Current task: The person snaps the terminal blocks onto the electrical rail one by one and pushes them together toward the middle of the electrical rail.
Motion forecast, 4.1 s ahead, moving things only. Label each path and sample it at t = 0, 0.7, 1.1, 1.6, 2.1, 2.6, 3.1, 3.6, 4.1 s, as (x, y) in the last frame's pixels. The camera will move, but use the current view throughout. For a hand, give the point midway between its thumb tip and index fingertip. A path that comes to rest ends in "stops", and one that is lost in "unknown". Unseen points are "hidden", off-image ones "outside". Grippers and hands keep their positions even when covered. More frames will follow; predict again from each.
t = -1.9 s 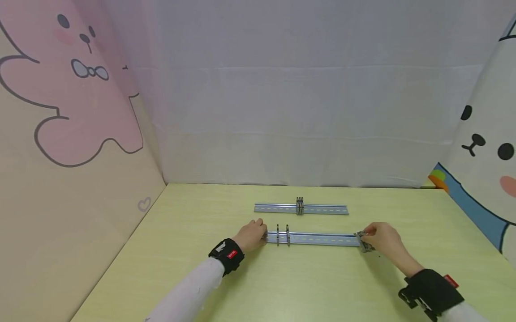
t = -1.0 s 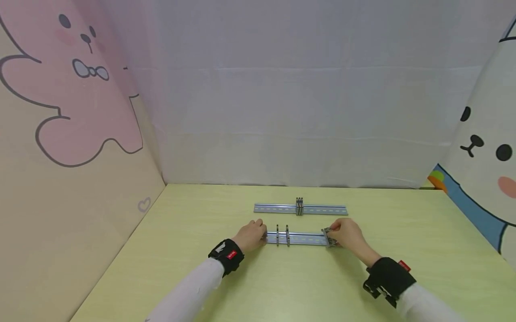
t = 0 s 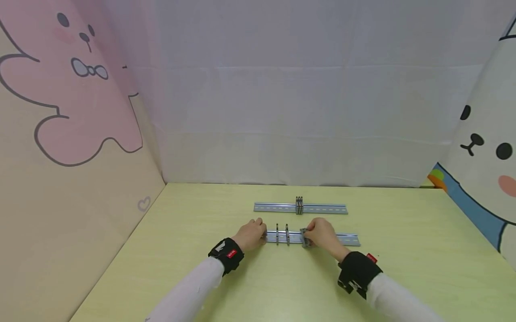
right hand: (307, 234) (306, 233) (304, 231) (303, 231) (299, 230) (314, 227) (329, 226) (337, 235) (339, 240)

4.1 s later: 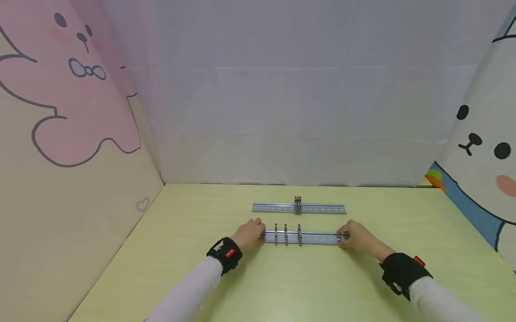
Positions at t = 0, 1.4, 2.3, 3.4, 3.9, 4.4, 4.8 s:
gray terminal block: (285, 234) (285, 234) (285, 234) (285, 234) (286, 234) (292, 235) (298, 235)
left hand: (262, 238) (301, 232) (305, 234) unknown

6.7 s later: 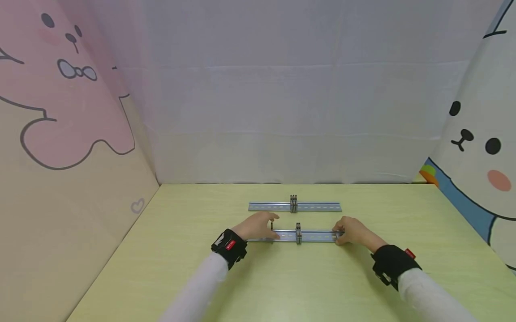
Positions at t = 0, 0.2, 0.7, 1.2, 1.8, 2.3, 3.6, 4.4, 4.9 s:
slotted metal DIN rail: (300, 236) (300, 236) (300, 236) (300, 236) (300, 236) (300, 236) (300, 236) (299, 231) (297, 224)
gray terminal block: (300, 233) (300, 233) (300, 233) (300, 233) (300, 233) (300, 233) (300, 233) (299, 229) (297, 222)
gray terminal block: (298, 233) (298, 233) (298, 233) (298, 233) (298, 233) (298, 233) (298, 233) (297, 229) (295, 222)
gray terminal block: (272, 233) (272, 233) (271, 232) (276, 233) (289, 233) (293, 234) (295, 233) (294, 229) (293, 222)
left hand: (279, 228) (274, 228) (272, 232) (277, 234) (289, 233) (294, 233) (269, 238) (266, 235) (265, 227)
right hand: (335, 238) (335, 238) (335, 238) (335, 238) (335, 238) (335, 238) (335, 238) (333, 233) (328, 226)

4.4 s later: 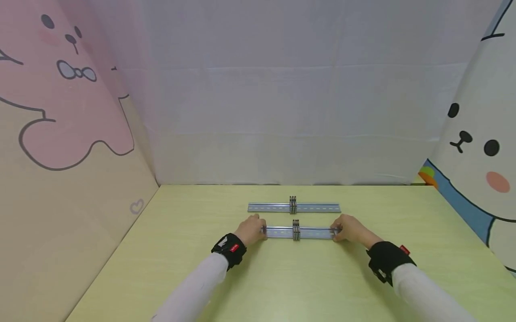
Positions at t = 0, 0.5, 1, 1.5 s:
slotted metal DIN rail: (298, 233) (297, 226) (295, 222) (295, 220)
gray terminal block: (298, 230) (297, 223) (296, 220) (295, 218)
gray terminal block: (296, 230) (294, 223) (294, 220) (294, 218)
gray terminal block: (293, 230) (293, 223) (291, 220) (291, 218)
left hand: (265, 236) (265, 229) (264, 226) (264, 224)
right hand: (333, 235) (327, 227) (327, 224) (326, 221)

